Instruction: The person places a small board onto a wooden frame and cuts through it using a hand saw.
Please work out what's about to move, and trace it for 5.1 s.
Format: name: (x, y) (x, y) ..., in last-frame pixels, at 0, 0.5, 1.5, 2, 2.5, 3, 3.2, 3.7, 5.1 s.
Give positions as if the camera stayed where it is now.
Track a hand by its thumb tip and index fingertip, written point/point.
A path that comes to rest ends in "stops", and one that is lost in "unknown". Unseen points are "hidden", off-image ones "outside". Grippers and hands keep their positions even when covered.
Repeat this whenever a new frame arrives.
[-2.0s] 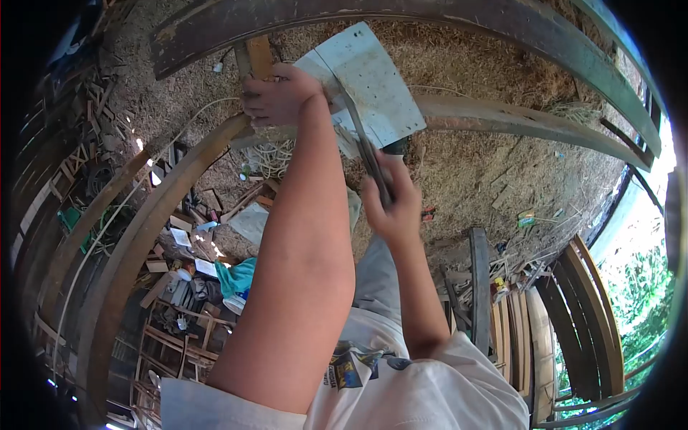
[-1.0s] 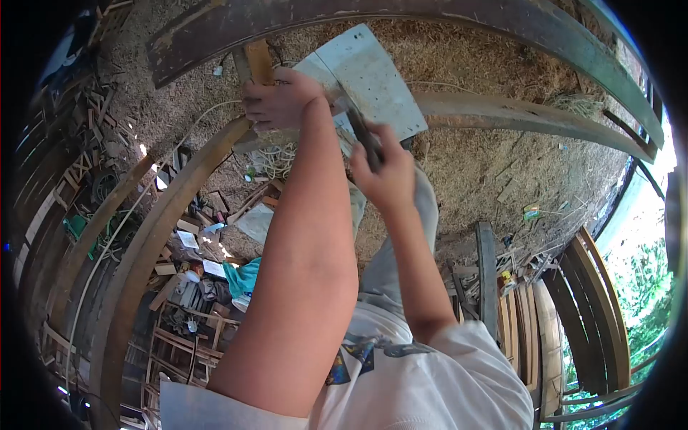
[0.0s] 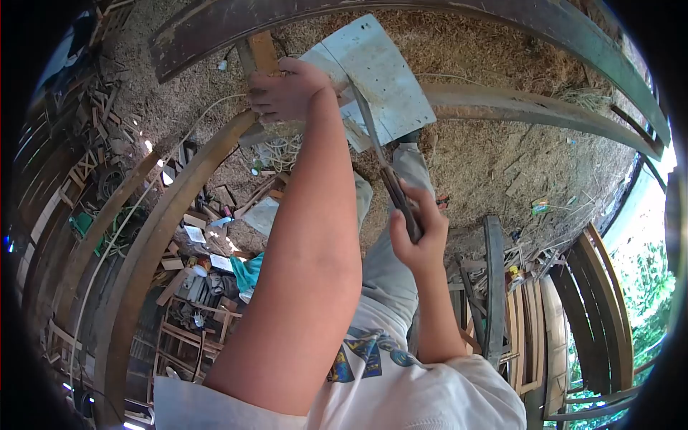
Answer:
hand saw with dark handle: (384, 166) (365, 114) (387, 160) (375, 132) (368, 120) (387, 165) (367, 112) (377, 143) (365, 126)
right hand: (393, 205)/(401, 180) (371, 138)/(377, 116) (398, 199)/(406, 176) (382, 159)/(387, 138) (375, 148)/(381, 132) (397, 205)/(404, 183) (376, 140)/(381, 121) (383, 175)/(391, 151) (362, 158)/(375, 135)

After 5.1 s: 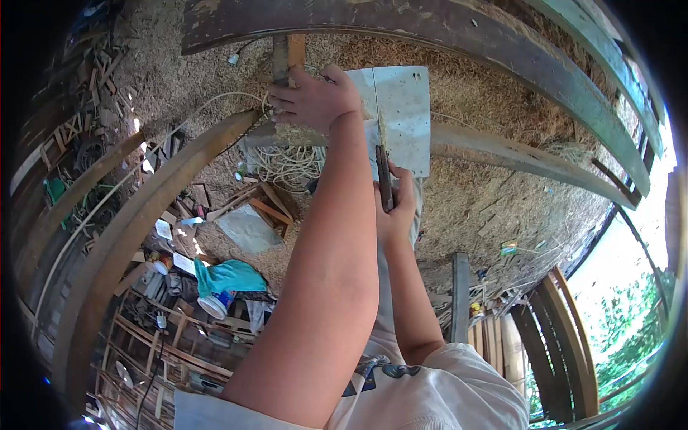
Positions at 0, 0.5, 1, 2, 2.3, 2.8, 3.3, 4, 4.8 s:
hand saw with dark handle: (382, 153) (393, 141) (404, 136) (397, 113) (393, 116) (391, 112) (410, 137) (400, 124) (397, 123)
small pale blue board: (384, 118) (387, 110) (384, 106) (372, 88) (372, 91) (371, 90) (372, 93) (374, 89) (375, 88)
left hand: (321, 69)/(293, 71) (308, 73)/(282, 71) (305, 124)/(278, 127) (312, 103)/(285, 125) (309, 105)/(279, 127) (307, 87)/(277, 130) (305, 99)/(279, 129) (306, 97)/(280, 128) (309, 98)/(285, 127)
right hand: (373, 183)/(389, 163) (391, 176)/(403, 150) (415, 157)/(419, 135) (413, 136)/(408, 110) (407, 144)/(406, 115) (409, 140)/(407, 115) (433, 178)/(433, 151) (418, 156)/(419, 139) (415, 153)/(416, 135)

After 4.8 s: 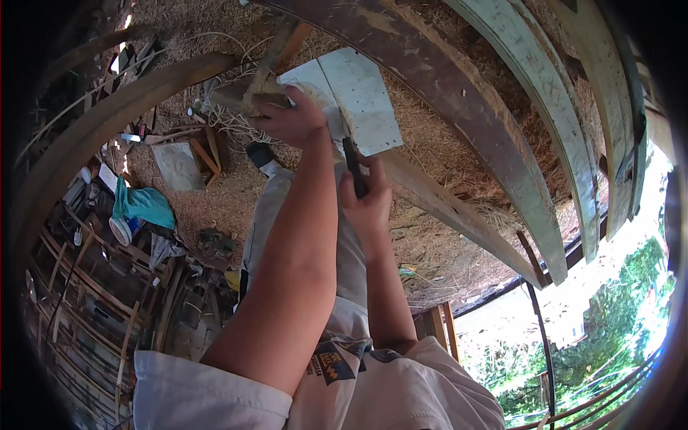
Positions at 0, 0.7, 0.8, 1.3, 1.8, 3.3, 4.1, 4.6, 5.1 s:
hand saw with dark handle: (347, 142) (354, 152) (354, 151) (359, 171) (354, 151) (350, 157) (355, 188) (349, 160) (352, 181)
right hand: (349, 173)/(358, 158) (360, 186)/(370, 170) (354, 184)/(363, 169) (363, 200)/(370, 189) (356, 177)/(363, 166) (350, 188)/(358, 174) (357, 216)/(365, 204) (351, 195)/(359, 182) (351, 209)/(361, 200)

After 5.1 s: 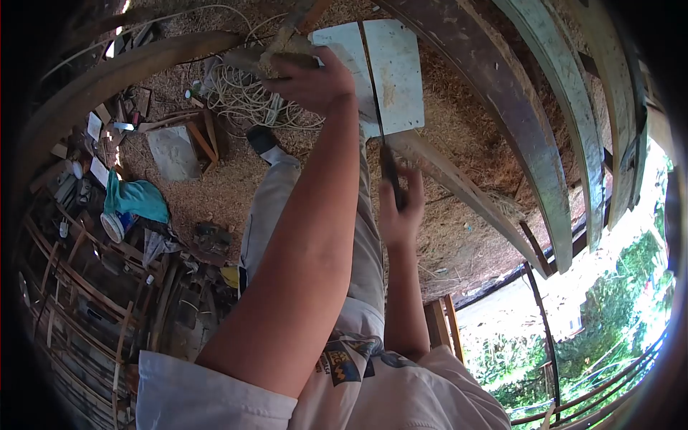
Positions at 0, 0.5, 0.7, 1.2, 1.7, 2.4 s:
right hand: (385, 179)/(394, 170) (388, 186)/(395, 175) (389, 194)/(395, 185) (386, 189)/(393, 176) (383, 179)/(390, 167) (377, 180)/(388, 165)

